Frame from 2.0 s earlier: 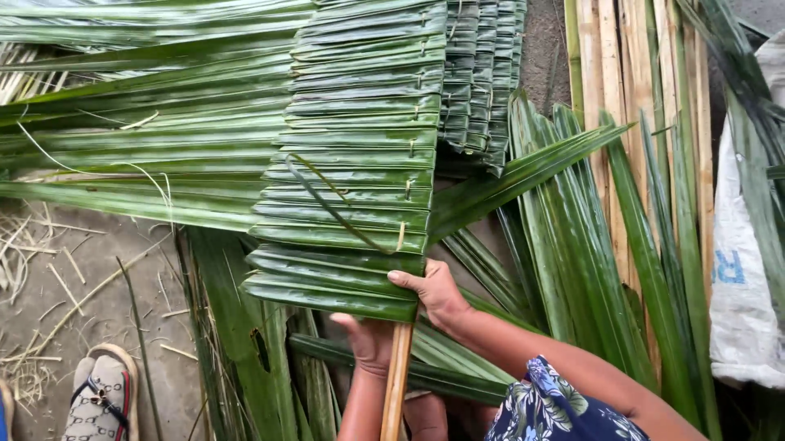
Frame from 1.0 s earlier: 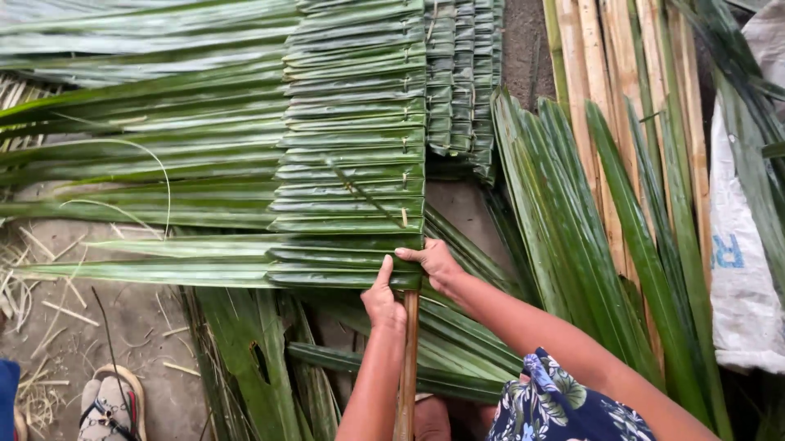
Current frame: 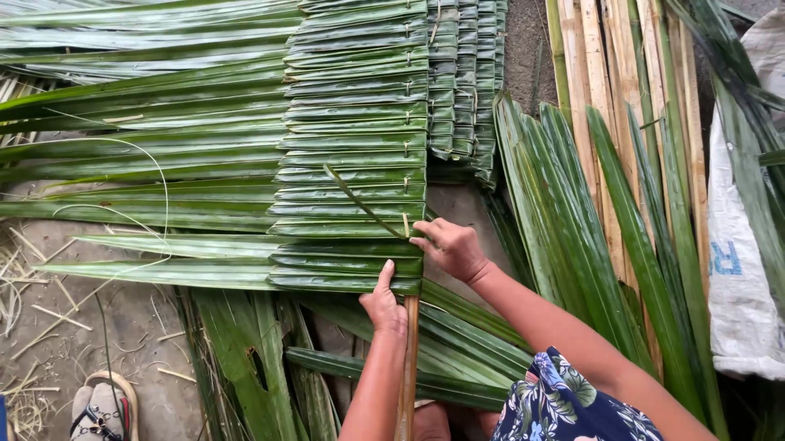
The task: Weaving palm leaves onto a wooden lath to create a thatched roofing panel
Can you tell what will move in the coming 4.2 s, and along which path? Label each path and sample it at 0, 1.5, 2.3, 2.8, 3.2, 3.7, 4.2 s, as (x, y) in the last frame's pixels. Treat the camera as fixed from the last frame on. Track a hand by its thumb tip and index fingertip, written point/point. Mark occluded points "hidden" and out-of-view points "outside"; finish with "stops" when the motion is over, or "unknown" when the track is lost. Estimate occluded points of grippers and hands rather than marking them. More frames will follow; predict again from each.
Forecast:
thin stitching strip: (368, 211) (368, 208) (345, 223) (342, 223) (350, 211) stops
right hand: (413, 238)/(416, 225) (425, 227)/(416, 229) (405, 229)/(396, 236) (409, 230)/(401, 240) (423, 222)/(435, 230) (413, 259)/(410, 261) (420, 239)/(419, 256)

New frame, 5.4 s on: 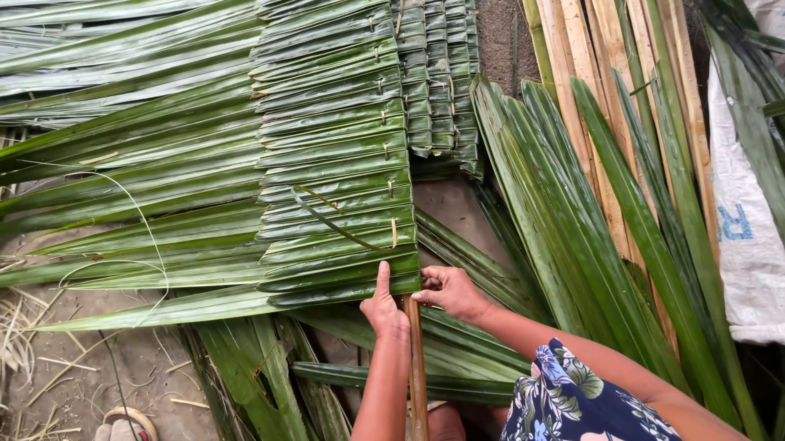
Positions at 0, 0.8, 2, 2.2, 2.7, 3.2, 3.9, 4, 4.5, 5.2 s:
folded pair of palm leaves: (285, 285) (286, 286) (286, 280) (287, 281) (285, 283) (285, 276) (283, 273) stops
left hand: (388, 261)/(383, 273) (388, 259)/(384, 273) (385, 252)/(381, 262) (384, 254)/(380, 263) (387, 251)/(378, 264) (386, 247)/(374, 256) (367, 253)/(375, 249) (375, 249)/(378, 248) (382, 245)/(379, 253) (379, 243)/(376, 251)
right hand: (414, 300)/(412, 279) (415, 272)/(415, 263) (418, 252)/(418, 258) (413, 241)/(415, 242) (412, 229)/(414, 235) (396, 247)/(402, 244) (393, 243)/(396, 238) (391, 243)/(395, 238) (392, 239)/(395, 233) (384, 231)/(393, 228)

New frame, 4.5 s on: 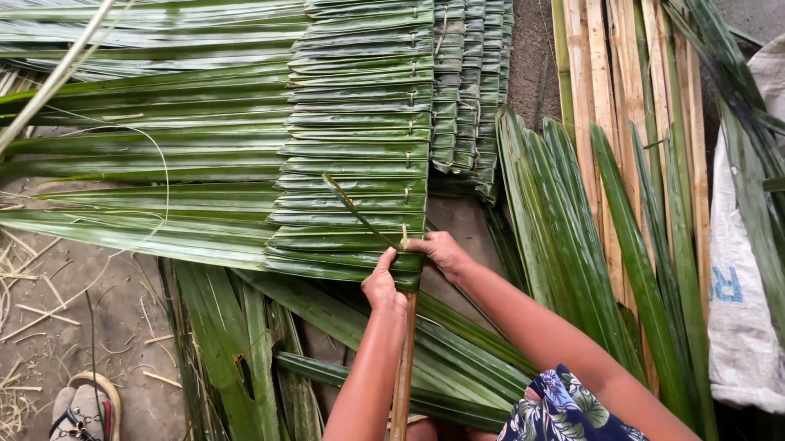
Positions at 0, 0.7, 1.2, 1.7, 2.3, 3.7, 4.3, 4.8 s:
thin stitching strip: (362, 218) (362, 218) (362, 218) (362, 218) (362, 216) (421, 287) (378, 270) (383, 268)
right hand: (403, 243)/(407, 238) (397, 234)/(405, 234) (411, 244)/(419, 243) (401, 246)/(412, 250) (346, 205)/(351, 204) (399, 238)/(405, 242) (401, 243)/(408, 242) (409, 239)/(405, 233)

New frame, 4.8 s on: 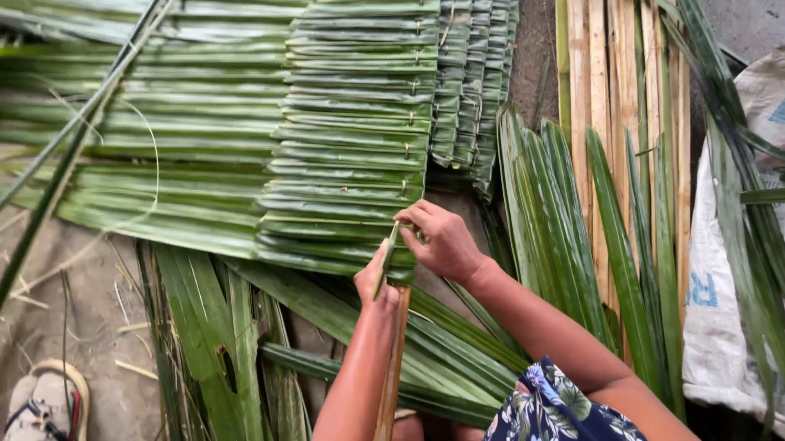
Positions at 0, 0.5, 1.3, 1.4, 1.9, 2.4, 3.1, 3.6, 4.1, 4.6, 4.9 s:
thin stitching strip: (386, 257) (370, 263) (363, 250) (370, 250) (376, 253) (376, 255) (388, 248) (392, 251) (411, 290) (366, 225) (381, 234)
left hand: (386, 242)/(387, 250) (390, 240)/(380, 252) (389, 230)/(374, 249) (389, 232)/(377, 247) (385, 238)/(378, 248) (389, 238)/(378, 248) (384, 240)/(373, 250) (384, 241)/(381, 254) (387, 237)/(382, 243) (369, 234)/(371, 242) (378, 234)/(372, 249)
right hand: (407, 234)/(404, 227) (395, 245)/(396, 237) (401, 245)/(402, 242) (403, 246)/(404, 243) (403, 242)/(404, 243) (405, 252)/(407, 254) (419, 251)/(421, 254) (390, 294)/(386, 291) (432, 251)/(447, 220) (364, 215)/(361, 213) (357, 226)/(358, 224)

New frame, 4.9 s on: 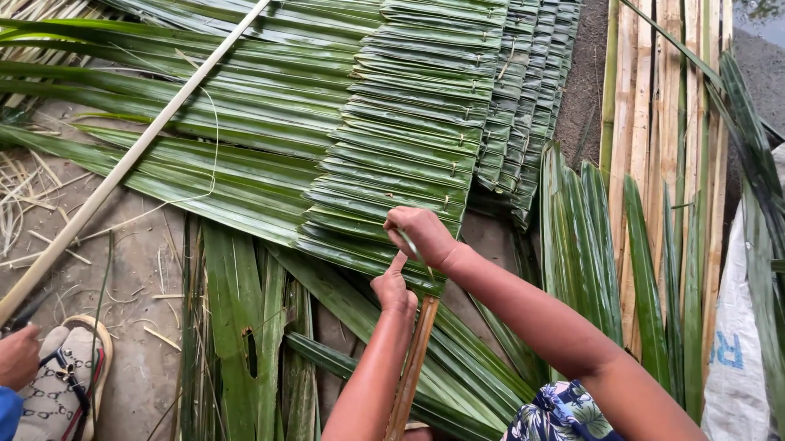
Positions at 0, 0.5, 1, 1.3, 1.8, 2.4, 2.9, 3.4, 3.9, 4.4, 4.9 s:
palm thatch panel on wooden lath: (405, 147) (401, 149) (423, 147) (443, 144) (453, 152) (478, 144) (551, 87) (506, 97) (515, 90) (559, 96) (559, 96)
folded pair of palm leaves: (315, 243) (312, 245) (304, 251) (303, 244) (308, 245) (308, 247) (303, 231) (325, 228) (341, 221) (347, 229) (347, 229)
thin stitching strip: (411, 245) (397, 243) (410, 262) (395, 300) (399, 309) (442, 277) stops
left hand: (405, 245)/(396, 258) (401, 247)/(392, 256) (409, 273)/(425, 293) (399, 268)/(433, 302) (405, 269)/(435, 307) (398, 297)/(431, 321) (421, 309)/(429, 323) (433, 290)/(438, 306) (443, 278)/(446, 298) (398, 299)/(396, 298) outside
right hand: (389, 234)/(391, 232) (387, 237)/(386, 226) (403, 267)/(408, 292) (387, 321)/(388, 313) (386, 331)/(394, 366) (475, 241)/(463, 229) (438, 231)/(437, 224) (445, 227)/(442, 220) (462, 226)/(458, 218) (551, 414)/(547, 400) (594, 401)/(613, 382)

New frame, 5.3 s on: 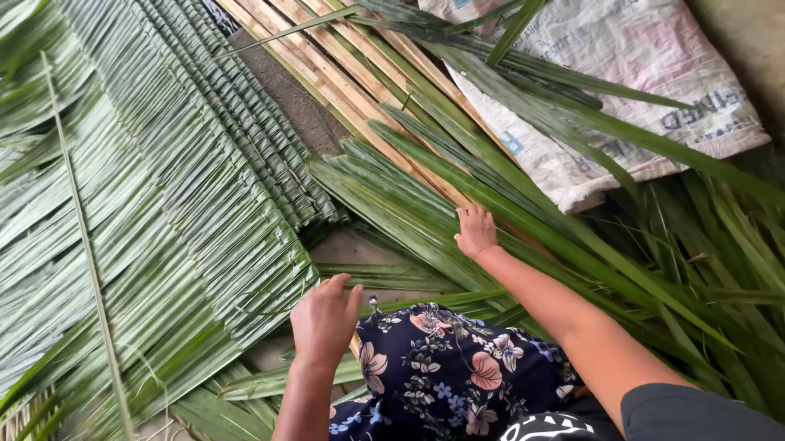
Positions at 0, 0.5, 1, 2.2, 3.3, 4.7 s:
long dark green palm leaf: (472, 233) (414, 237) (391, 278) (392, 271) (413, 273) (386, 281)
long green palm leaf: hidden hidden (472, 224) (466, 213) (453, 225) (419, 236)
left hand: (358, 291)/(344, 281) (337, 264)/(324, 253) (306, 262)/(303, 270) (305, 261)/(305, 271) (329, 249)/(324, 261) (314, 245)/(310, 243)
right hand: (457, 234)/(458, 209) (441, 255)/(436, 239) (432, 220)/(433, 208) (429, 199)/(427, 181) (422, 194)/(424, 184) (382, 246)/(380, 245)

